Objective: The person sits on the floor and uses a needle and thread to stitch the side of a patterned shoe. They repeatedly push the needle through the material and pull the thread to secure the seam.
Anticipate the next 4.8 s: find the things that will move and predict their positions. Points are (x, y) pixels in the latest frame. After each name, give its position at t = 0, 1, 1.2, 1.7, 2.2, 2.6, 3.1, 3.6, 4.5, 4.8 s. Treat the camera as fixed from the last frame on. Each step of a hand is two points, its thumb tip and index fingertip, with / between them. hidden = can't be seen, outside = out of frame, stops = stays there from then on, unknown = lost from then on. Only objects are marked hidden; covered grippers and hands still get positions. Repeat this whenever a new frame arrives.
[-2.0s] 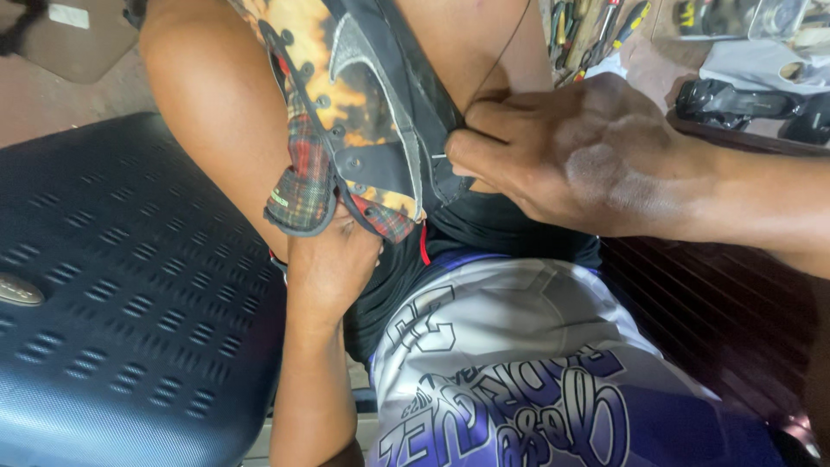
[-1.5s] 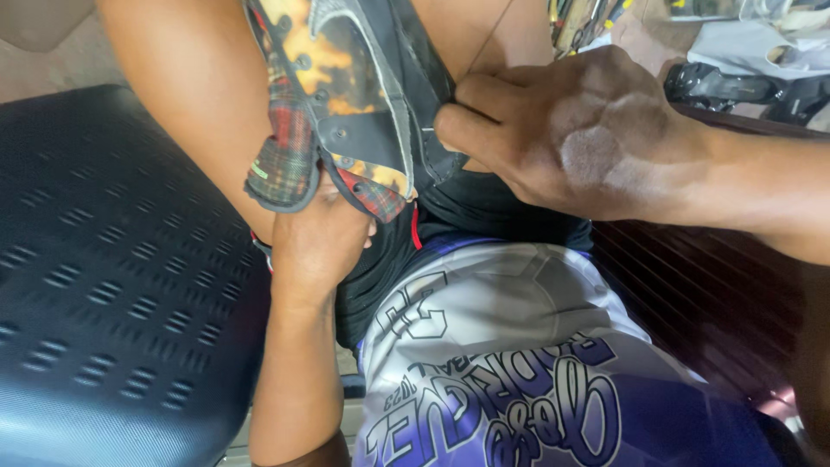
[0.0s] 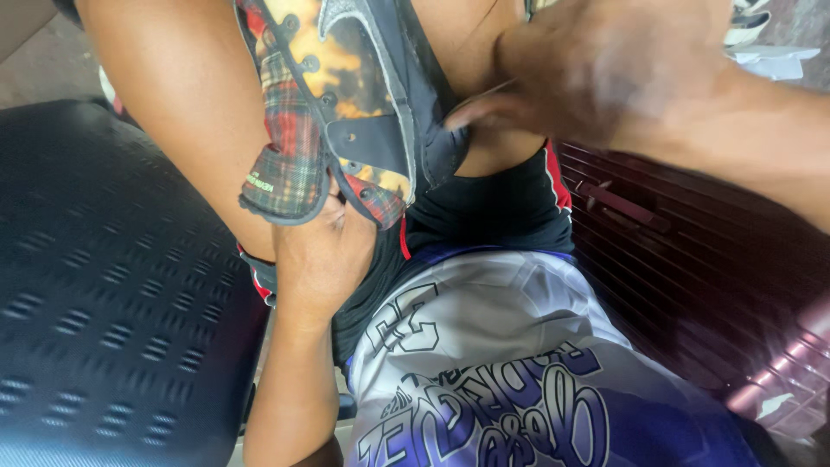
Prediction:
patterned sneaker with plaid tongue: (353, 78) (411, 51) (411, 51) (411, 51) (411, 51) (411, 51) (411, 51) (411, 51) (411, 24) (398, 6)
stitching needle with dark handle: (490, 93) (512, 108) (515, 105) (515, 169) (509, 161) (511, 155) (566, 119) (536, 142) (545, 143) (509, 163)
black thread: hidden (514, 32) (518, 34) (509, 37) (509, 45) (520, 43) (523, 38) (493, 43) (539, 31) (602, 6)
left hand: (367, 179)/(369, 170) (276, 246)/(272, 220) (304, 226)/(290, 230) (338, 219)/(320, 227) (249, 240)/(237, 226) (242, 237)/(210, 229) (330, 261)/(295, 249) (482, 169)/(478, 140) (508, 145)/(513, 127) (439, 169)/(440, 165)
right hand: (488, 129)/(543, 88) (503, 137)/(556, 103) (509, 132)/(559, 100) (527, 185)/(546, 176) (536, 169)/(549, 170) (518, 162)/(560, 171) (573, 139)/(562, 129) (550, 160)/(587, 147) (567, 156)/(585, 150) (533, 179)/(543, 180)

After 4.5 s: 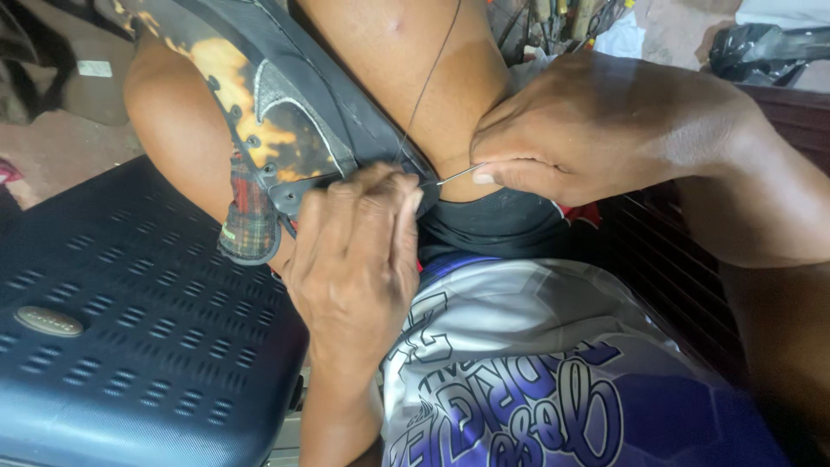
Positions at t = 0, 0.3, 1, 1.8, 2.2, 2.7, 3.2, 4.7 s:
patterned sneaker with plaid tongue: (292, 110) (286, 94) (275, 98) (283, 111) (280, 114) (274, 119) (289, 133) (315, 123)
stitching needle with dark handle: (476, 167) (445, 190) (419, 161) (509, 99) (538, 80) (482, 187) (496, 195) (498, 174)
black thread: (431, 75) (436, 66) (449, 25) (459, 103) (463, 98) (443, 100) (446, 115) (478, 79)
left hand: (411, 187)/(403, 174) (356, 214)/(356, 211) (311, 210)/(285, 164) (447, 228)/(348, 146) (448, 228)/(340, 142) (438, 224)/(311, 134) (293, 309)/(305, 291) (346, 238)/(336, 217)
right hand: (496, 178)/(521, 167) (467, 204)/(488, 199) (430, 184)/(394, 128) outside (538, 25)/(511, 23) (484, 185)/(463, 141) (492, 229)/(451, 161) (472, 237)/(434, 123)

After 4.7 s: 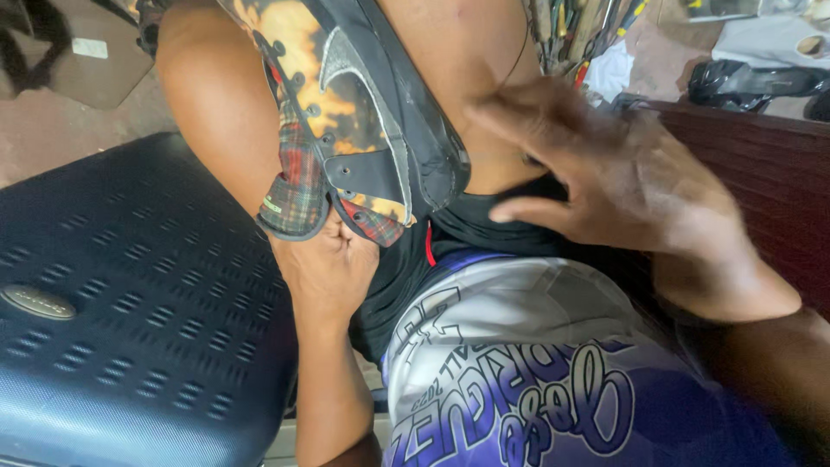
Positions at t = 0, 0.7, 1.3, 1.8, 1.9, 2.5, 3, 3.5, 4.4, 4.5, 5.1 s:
patterned sneaker with plaid tongue: (357, 97) (349, 94) (322, 73) (339, 74) (350, 82) (346, 85) (348, 86) (346, 87) (332, 99) (328, 100) (341, 102)
stitching needle with dark handle: (529, 160) (518, 130) (427, 150) (460, 97) (460, 110) (460, 166) (455, 160) (444, 159) (417, 152) (410, 154) (412, 161)
black thread: (511, 70) (506, 43) (480, 58) (501, 24) (499, 30) (488, 58) stops
left hand: (370, 218)/(362, 196) (370, 208)/(363, 178) (379, 196)/(368, 195) (359, 224)/(348, 182) (370, 244)/(359, 183) (395, 203)/(384, 186) (398, 203)/(375, 170) (400, 204)/(383, 180) (390, 190)/(376, 172) (389, 187)/(373, 168) (390, 190)/(379, 181)
right hand: (497, 222)/(474, 105) (487, 136)/(497, 151) (371, 140)/(400, 151) (402, 99)/(414, 125) (514, 32)/(495, 59) (486, 187)/(459, 157) (488, 181)/(455, 155) (483, 185)/(450, 147) (464, 184)/(475, 160) (461, 187)/(430, 150) (442, 194)/(444, 160)

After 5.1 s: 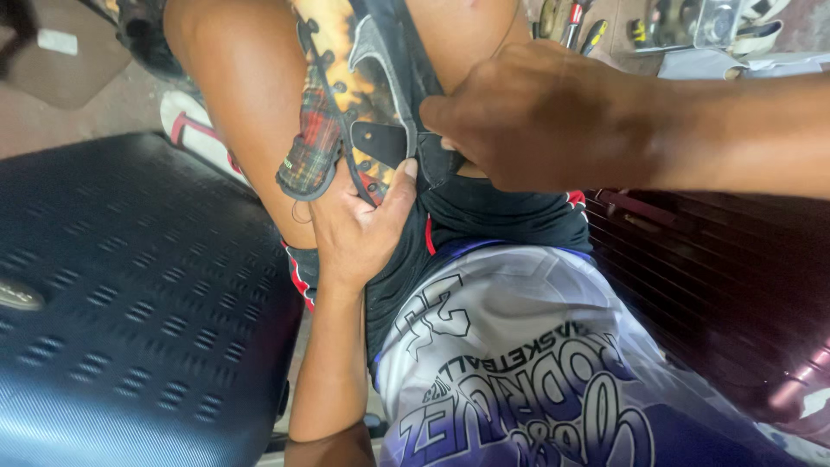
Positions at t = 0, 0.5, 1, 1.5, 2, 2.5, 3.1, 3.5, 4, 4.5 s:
patterned sneaker with plaid tongue: (370, 71) (374, 65) (396, 97) (400, 68) (383, 74) stops
stitching needle with dark handle: (436, 135) (460, 132) (485, 130) (482, 127) (475, 137) (467, 131) (458, 125) (462, 124) (471, 124) (480, 112)
black thread: (508, 29) (410, 126) (294, 243) (530, 44) (518, 37) (511, 43) (507, 30) (504, 39) (507, 28) (502, 39)
left hand: (409, 166)/(398, 156) (417, 174)/(402, 159) (279, 291)/(270, 278) (377, 239)/(375, 232) (380, 173)/(384, 166) (393, 180)/(382, 165) (392, 184)/(389, 183) (388, 182)/(383, 180) (376, 185)/(377, 187) (377, 182)/(382, 178)
right hand: (464, 170)/(468, 135) (429, 155)/(410, 126) (487, 155)/(494, 127) (480, 156)/(496, 120) (494, 160)/(483, 124) (497, 160)/(491, 115) (482, 143)/(467, 87) (470, 137)/(525, 104) (511, 124)/(518, 104) (517, 114)/(499, 113)

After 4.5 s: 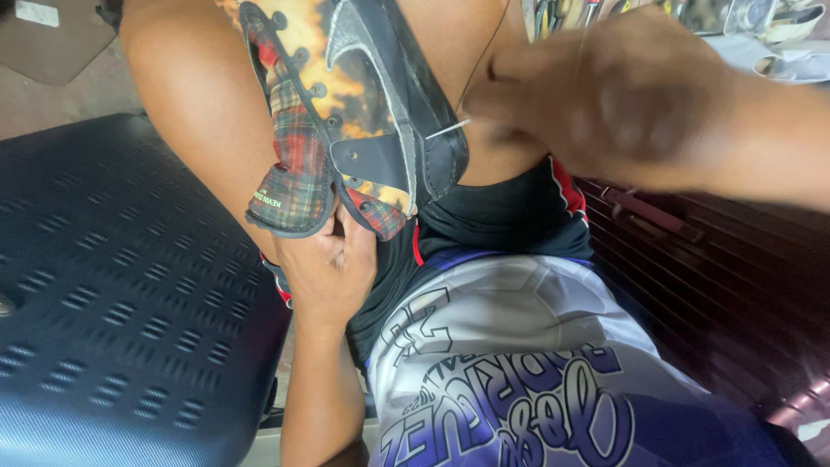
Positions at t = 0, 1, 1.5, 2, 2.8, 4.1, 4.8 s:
patterned sneaker with plaid tongue: (361, 80) (349, 74) (365, 56) (369, 48) (357, 44) (345, 38) (350, 38)
stitching needle with dark handle: (464, 123) (500, 87) (507, 128) (506, 135) (494, 160) hidden (517, 155)
black thread: (490, 42) (480, 47) (495, 45) (528, 38) (515, 36) (482, 33) (508, 2)
left hand: (354, 196)/(360, 191) (330, 217)/(318, 199) (454, 197)/(442, 180) (468, 161)/(452, 136) (389, 160)/(372, 158) (529, 214)/(381, 64) (525, 194)/(373, 43)
right hand: (503, 127)/(485, 124) (511, 93)/(562, 75) (512, 153)/(552, 119) (523, 142)/(549, 111) (509, 179)/(519, 150) (522, 49)/(531, 42) (528, 166)/(526, 138)

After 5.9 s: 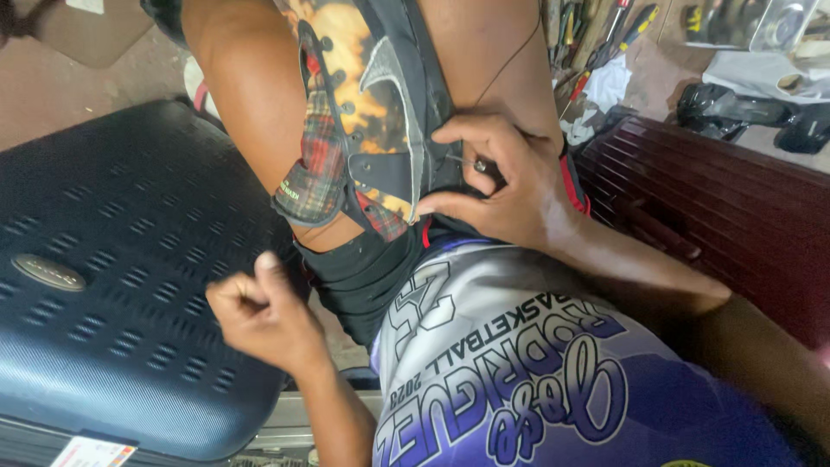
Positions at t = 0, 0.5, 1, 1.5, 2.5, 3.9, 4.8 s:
stitching needle with dark handle: (482, 166) (540, 171) (506, 158) (455, 157) (570, 134) (448, 154) hidden
black thread: (508, 62) (499, 72) (535, 75) (506, 61) (518, 75) stops
left hand: (260, 251)/(259, 297) (361, 204)/(366, 203) (355, 201)/(352, 193) (379, 205)/(373, 191) (419, 193)/(401, 172) (419, 185)/(400, 168) (412, 204)/(384, 176)
right hand: (421, 208)/(447, 138) (526, 214)/(510, 110) (484, 178)/(504, 162) (413, 158)/(430, 164) (547, 124)/(524, 103) (512, 184)/(466, 148) (481, 151)/(483, 149)

